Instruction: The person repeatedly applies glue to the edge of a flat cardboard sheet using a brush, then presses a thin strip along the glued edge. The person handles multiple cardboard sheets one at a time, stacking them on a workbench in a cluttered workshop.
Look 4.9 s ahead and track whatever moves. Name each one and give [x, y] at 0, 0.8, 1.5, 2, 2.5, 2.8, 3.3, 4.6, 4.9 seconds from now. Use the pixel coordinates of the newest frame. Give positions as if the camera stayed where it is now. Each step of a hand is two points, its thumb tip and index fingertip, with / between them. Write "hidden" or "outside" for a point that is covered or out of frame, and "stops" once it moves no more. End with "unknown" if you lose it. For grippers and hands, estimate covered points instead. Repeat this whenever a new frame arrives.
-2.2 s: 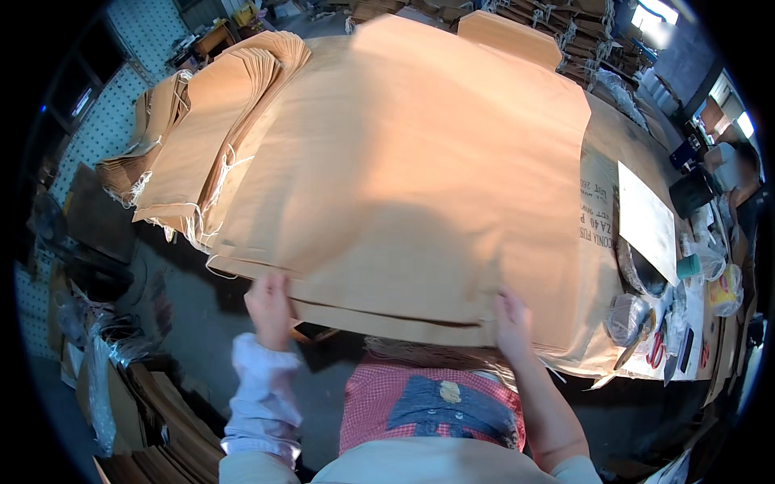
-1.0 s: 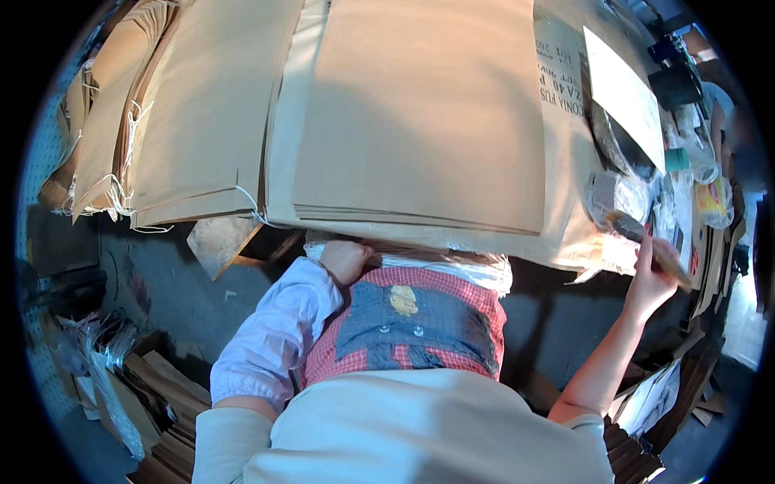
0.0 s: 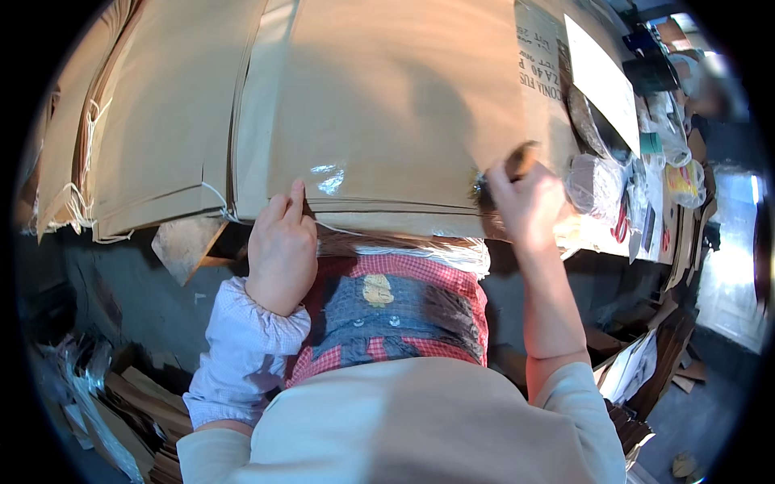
brown paper bag sheet: [397, 82] [397, 82] [397, 82] [397, 82] [397, 82] [404, 72] [401, 72] [407, 56] [405, 41]
wooden-handled glue brush: [507, 173] [511, 178] [611, 204] stops
white string: [357, 234] [373, 242] [370, 307] [414, 173] [422, 175] [406, 179] hidden hidden hidden
left hand: [301, 237]/[298, 230] [295, 236]/[292, 233] [313, 310]/[310, 308] [287, 174]/[286, 171] [288, 185]/[294, 172] [296, 200]/[314, 179] [301, 166]/[289, 152] [291, 176]/[279, 147] [284, 199]/[284, 211]
right hand: [495, 159]/[507, 177] [504, 171]/[511, 174] [450, 292]/[444, 273] [507, 189]/[510, 188] [509, 201]/[530, 199] [505, 194]/[515, 178] [491, 173]/[500, 156] [504, 178]/[520, 168] [525, 207]/[519, 195]

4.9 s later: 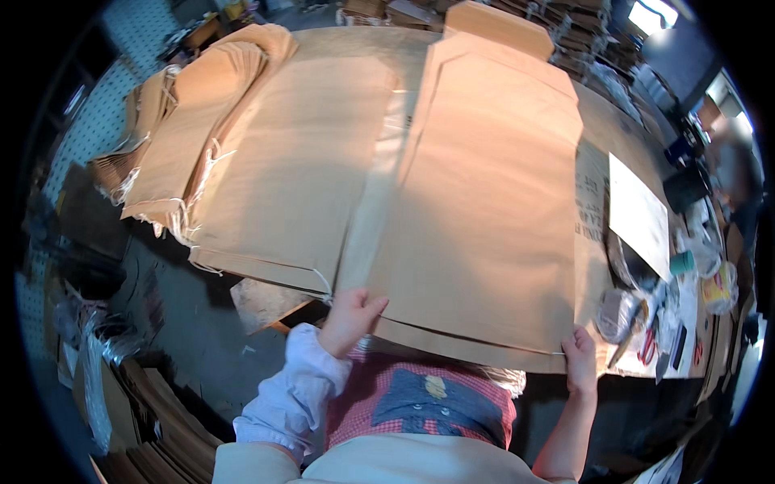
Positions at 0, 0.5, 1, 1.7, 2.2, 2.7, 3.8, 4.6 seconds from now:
brown paper bag sheet: [490, 194] [309, 147] [303, 169] stops
wooden-handled glue brush: [630, 332] [630, 332] [630, 332] [662, 276] [675, 269] [464, 306] [576, 312] [631, 335]
white string: hidden hidden hidden hidden hidden [426, 341] [444, 344] [458, 389]
left hand: [382, 299]/[378, 307] [201, 223]/[203, 227] [280, 263]/[280, 257] [405, 360]/[409, 351] [405, 364]/[403, 360] [378, 335]/[378, 325] [385, 319]/[383, 319] [352, 358]/[353, 360]
right hand: [563, 337]/[560, 326] [354, 254]/[352, 245] [621, 349]/[620, 327] [661, 266]/[659, 280] [681, 256]/[680, 271] [461, 313]/[462, 298] [577, 299]/[574, 301] [536, 408]/[533, 404]

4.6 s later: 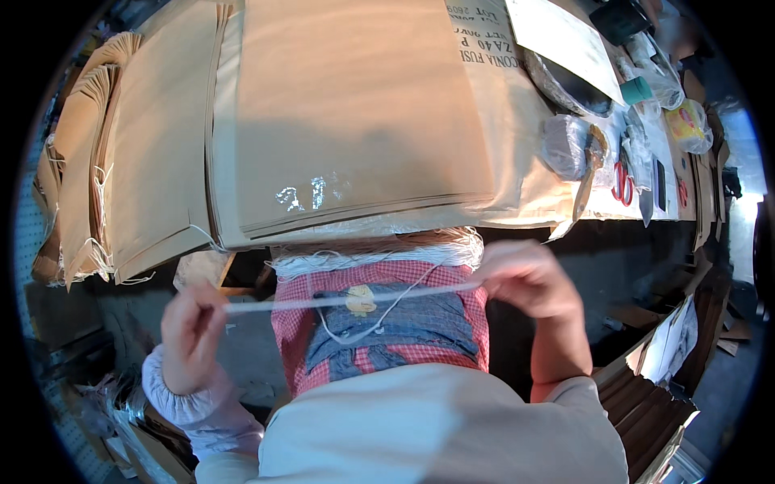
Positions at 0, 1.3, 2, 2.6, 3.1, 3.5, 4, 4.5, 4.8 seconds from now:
brown paper bag sheet: [357, 91] [346, 81] [351, 78] [333, 62] [162, 132] [154, 158] stops
wooden-handled glue brush: [591, 169] [591, 169] [591, 169] [591, 169] [591, 169] [591, 169] [613, 180] [314, 171] [447, 153]
white string: [369, 332] [369, 332] [369, 332] [369, 332] [369, 332] [369, 332] [383, 308] [376, 286] [373, 272]
left hand: [221, 310]/[222, 312] [272, 200]/[265, 194] [282, 208]/[244, 181] [245, 213]/[245, 224] [113, 247]/[119, 252] [122, 260]/[117, 260] [324, 310]/[333, 299] [284, 258]/[283, 246] [284, 257]/[284, 245]
right hand: [484, 291]/[475, 288] [454, 166]/[459, 165] [460, 175]/[498, 139] [479, 174]/[477, 159] [220, 196]/[226, 170] [484, 211]/[476, 197] [608, 172]/[611, 172] [301, 160]/[313, 171] [431, 135]/[448, 158]

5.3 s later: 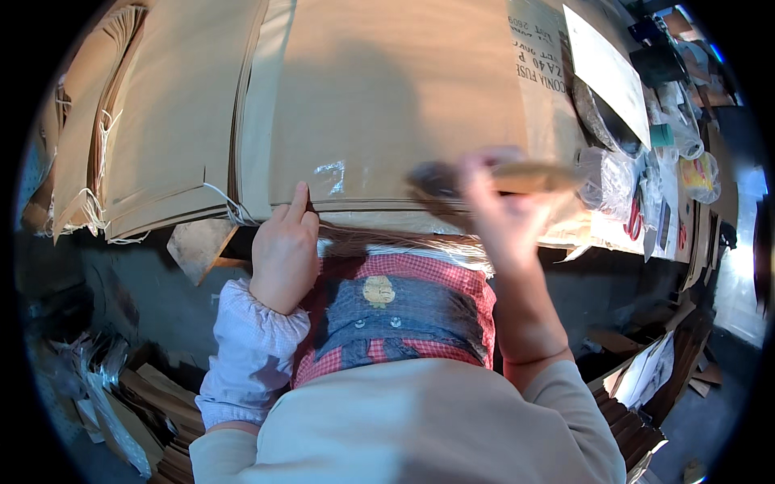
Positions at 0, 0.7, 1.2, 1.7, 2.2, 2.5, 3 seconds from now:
wooden-handled glue brush: [487, 180] [504, 160] [620, 196] stops
white string: [394, 242] [385, 262] [378, 280] [416, 169] [417, 173] [407, 176] hidden
left hand: [303, 233]/[304, 231] [301, 234]/[301, 233] [303, 282]/[306, 283] [274, 186]/[273, 179] [283, 181]/[293, 160] [300, 203]/[320, 179] [301, 171]/[294, 164]
right hand: [455, 157]/[463, 160] [509, 159]/[515, 160] [572, 228]/[574, 202] [530, 192]/[529, 188] [508, 193]/[521, 185] [505, 184]/[514, 168] [488, 164]/[496, 151]

